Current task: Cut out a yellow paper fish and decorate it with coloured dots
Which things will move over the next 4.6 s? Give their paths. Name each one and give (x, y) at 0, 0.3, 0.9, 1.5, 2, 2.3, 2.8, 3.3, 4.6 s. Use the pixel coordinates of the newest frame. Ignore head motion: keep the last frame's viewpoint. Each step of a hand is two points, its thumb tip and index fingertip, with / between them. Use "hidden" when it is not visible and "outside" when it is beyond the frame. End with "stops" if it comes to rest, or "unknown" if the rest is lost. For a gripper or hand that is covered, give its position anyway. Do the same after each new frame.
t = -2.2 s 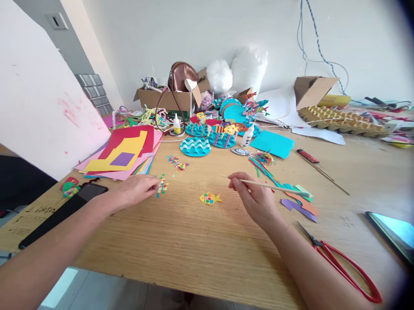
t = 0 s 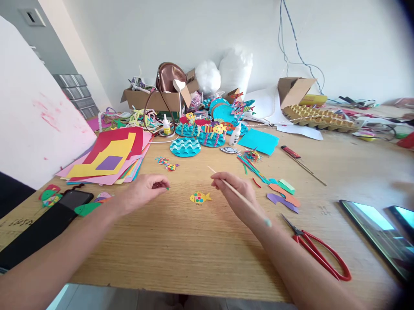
thin wooden stick with teal tip: (239, 195) (225, 204) (221, 202) (220, 202) (215, 205) (214, 206) (213, 206) (211, 205) (226, 175)
small green paper dot: (168, 188) (199, 186) (207, 186) (206, 188) hidden hidden hidden hidden hidden
left hand: (166, 190)/(168, 191) (202, 190)/(200, 190) (207, 190)/(207, 190) (204, 189)/(204, 189) (184, 199)/(190, 203) stops
right hand: (217, 181)/(211, 181) (208, 188)/(206, 189) (211, 186)/(208, 187) (211, 187)/(207, 186) (208, 193)/(203, 193) (208, 195)/(202, 196) (208, 195)/(202, 195) (208, 195)/(202, 194) (208, 185)/(211, 199)

